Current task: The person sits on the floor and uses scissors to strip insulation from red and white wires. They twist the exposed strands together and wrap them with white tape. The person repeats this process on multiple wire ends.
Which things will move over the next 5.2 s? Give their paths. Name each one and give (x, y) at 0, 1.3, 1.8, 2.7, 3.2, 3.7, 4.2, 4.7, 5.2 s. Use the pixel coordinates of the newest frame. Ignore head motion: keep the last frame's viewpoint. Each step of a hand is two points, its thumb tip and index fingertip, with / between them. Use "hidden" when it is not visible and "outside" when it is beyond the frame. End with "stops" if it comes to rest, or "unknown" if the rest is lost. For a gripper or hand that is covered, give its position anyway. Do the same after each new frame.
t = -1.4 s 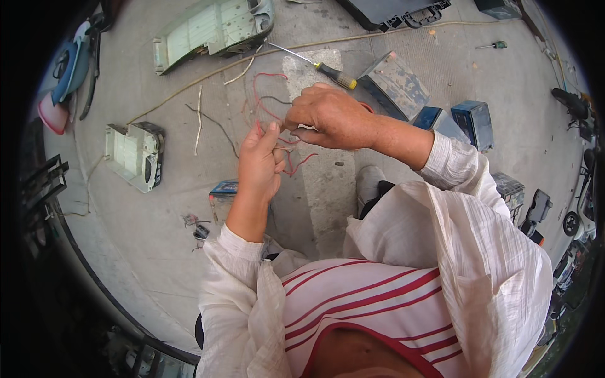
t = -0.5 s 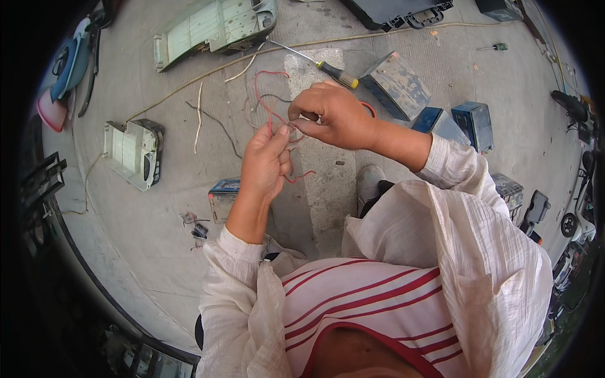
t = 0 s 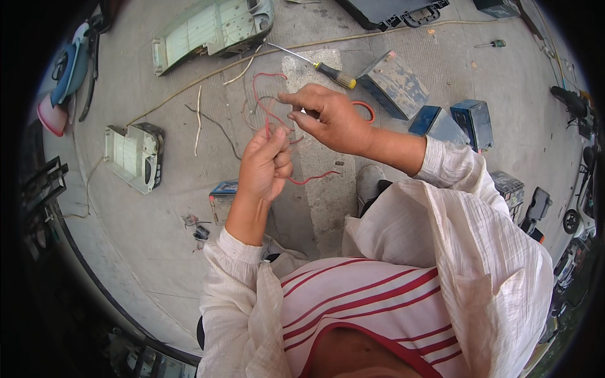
short red insulated wire: (284, 151) (252, 151) (284, 148) (286, 152) (292, 152) (273, 155) (282, 147) (285, 151) (289, 153)
left hand: (279, 128)/(284, 133) (247, 128)/(253, 132) (280, 124)/(286, 127) (279, 129)/(285, 133) (293, 134)/(298, 138) (270, 135)/(275, 139) (273, 124)/(281, 127) (283, 130)/(286, 135) (287, 133)/(293, 137)
right hand: (296, 116)/(281, 99) (408, 8)/(414, 5) (299, 130)/(298, 124) (298, 115)/(281, 97) (293, 112)/(295, 104) (399, 4)/(406, 5) (291, 129)/(293, 121) (295, 108)/(293, 97) (293, 113)/(295, 103)

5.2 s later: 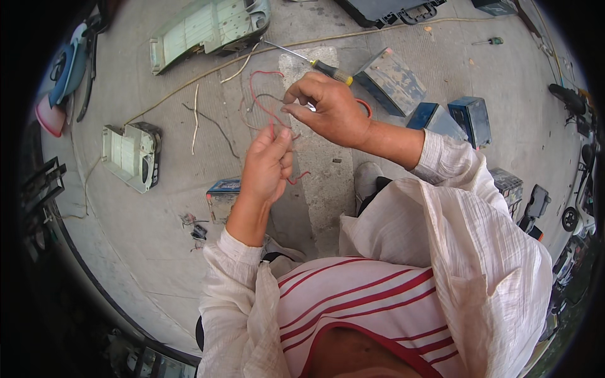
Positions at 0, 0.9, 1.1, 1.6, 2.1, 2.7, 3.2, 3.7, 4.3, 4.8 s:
short red insulated wire: (285, 149) (265, 144) (280, 146) (282, 147) (284, 149) (288, 153) (270, 141) (283, 146) (284, 149) (287, 151)
left hand: (284, 129)/(290, 134) (258, 121)/(266, 121) (271, 123)/(279, 126) (278, 126)/(282, 131) (282, 128)/(286, 133) (286, 132)/(290, 142) (262, 119)/(269, 122) (280, 125)/(285, 129) (284, 128)/(287, 131) (291, 132)/(293, 134)
right hand: (289, 109)/(291, 99) (309, 110)/(309, 102) (290, 124)/(290, 117) (292, 112)/(287, 101) (287, 111)/(288, 100) (319, 51)/(325, 48) (310, 125)/(311, 119) (297, 125)/(297, 117) (290, 111)/(282, 98) (291, 100)/(294, 96)

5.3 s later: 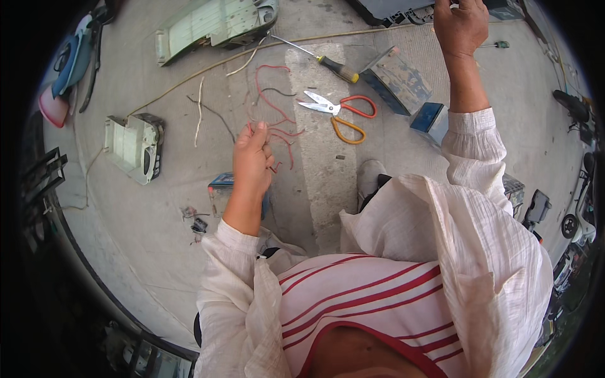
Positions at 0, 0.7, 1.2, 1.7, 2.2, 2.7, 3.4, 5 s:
short red insulated wire: (266, 145) (286, 139) (287, 142) (293, 144) (249, 143) (284, 140) (286, 142) (291, 145)
left hand: (263, 124)/(267, 127) (280, 118)/(285, 123) (287, 123)/(290, 126) (295, 124)/(301, 131) (243, 120)/(249, 124) (278, 117)/(282, 125) (284, 123)/(288, 126) (289, 126)/(294, 132)
right hand: outside (294, 118)/(295, 113) (295, 104)/(289, 94) (301, 97)/(303, 91) (401, 8)/(406, 7) (296, 125)/(297, 116) (298, 105)/(287, 90) (298, 111)/(296, 105)

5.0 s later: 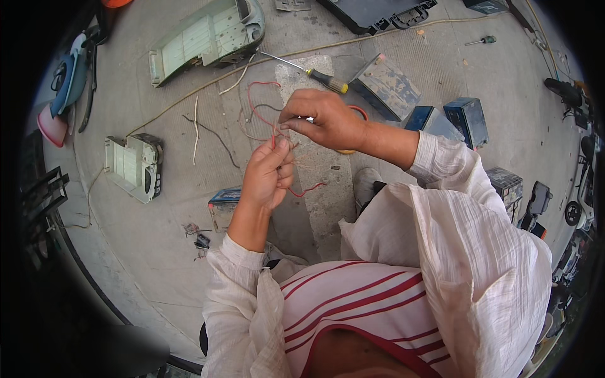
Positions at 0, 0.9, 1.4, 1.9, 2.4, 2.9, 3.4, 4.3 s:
short red insulated wire: (285, 159) (264, 151) (279, 154) (281, 157) (286, 155) (238, 160) (275, 150) (280, 157)
left hand: (282, 140)/(288, 146) (258, 131)/(263, 134) (273, 134)/(275, 140) (281, 139)/(284, 143) (289, 140)/(293, 147) (234, 139)/(240, 143) (268, 129)/(275, 134) (281, 139)/(281, 145)
right hand: (290, 126)/(288, 120) (310, 107)/(313, 102) (289, 133)/(288, 127) (285, 120)/(278, 110) (290, 113)/(293, 108) (386, 12)/(391, 13) (287, 132)/(287, 125) (287, 121)/(282, 109)

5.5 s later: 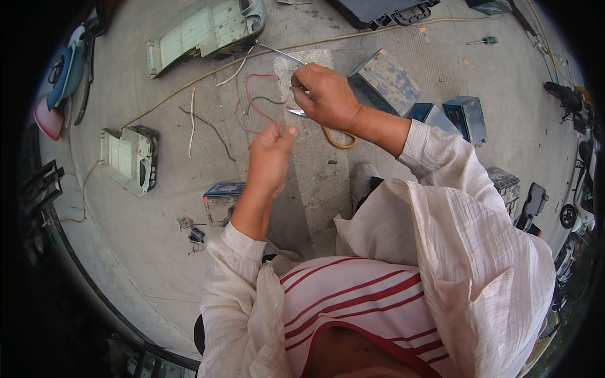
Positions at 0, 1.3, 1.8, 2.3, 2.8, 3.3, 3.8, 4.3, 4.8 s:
short red insulated wire: (286, 146) (285, 152) (252, 143) (272, 148) (274, 154) (274, 150) (259, 151) (225, 134) (214, 130)
left hand: (294, 132)/(297, 138) (284, 134)/(291, 140) (247, 122)/(252, 128) (268, 127)/(271, 133) (275, 134)/(277, 137) (275, 141)/(277, 143) (260, 138)/(257, 146) (217, 105)/(228, 100) (212, 108)/(225, 100)
right hand: (301, 83)/(305, 78) (299, 86)/(303, 80) (316, 88)/(315, 83) (284, 133)/(284, 123) (280, 105)/(278, 95) (267, 116)/(269, 110) (293, 55)/(294, 57) (243, 115)/(244, 107) (217, 120)/(220, 108)

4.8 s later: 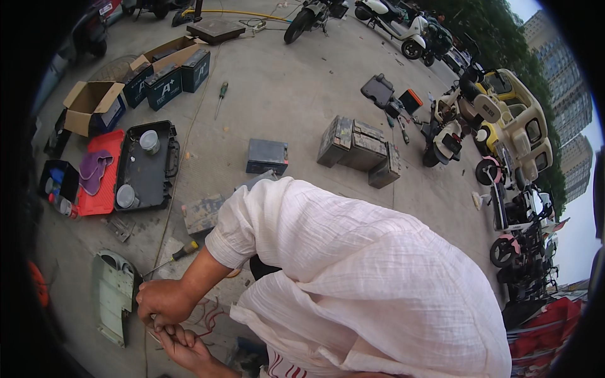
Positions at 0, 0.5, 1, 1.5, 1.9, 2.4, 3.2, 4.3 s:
short red insulated wire: (168, 336) (161, 338) (155, 329) (164, 329) (166, 319) (166, 320) (152, 321) (170, 372)
left hand: (157, 329)/(157, 321) (149, 334)/(148, 325) (151, 328)/(150, 322) (160, 326)/(162, 318) (165, 314)/(165, 307) (163, 317)/(168, 315) (149, 322)/(152, 318) (168, 375)/(171, 366)
right hand: (162, 331)/(158, 326) (153, 335)/(145, 327) (156, 323)/(156, 314) (164, 325)/(159, 317) (158, 314)/(165, 303) (147, 310)/(150, 310) (140, 310)/(141, 307) (216, 306)/(222, 308)

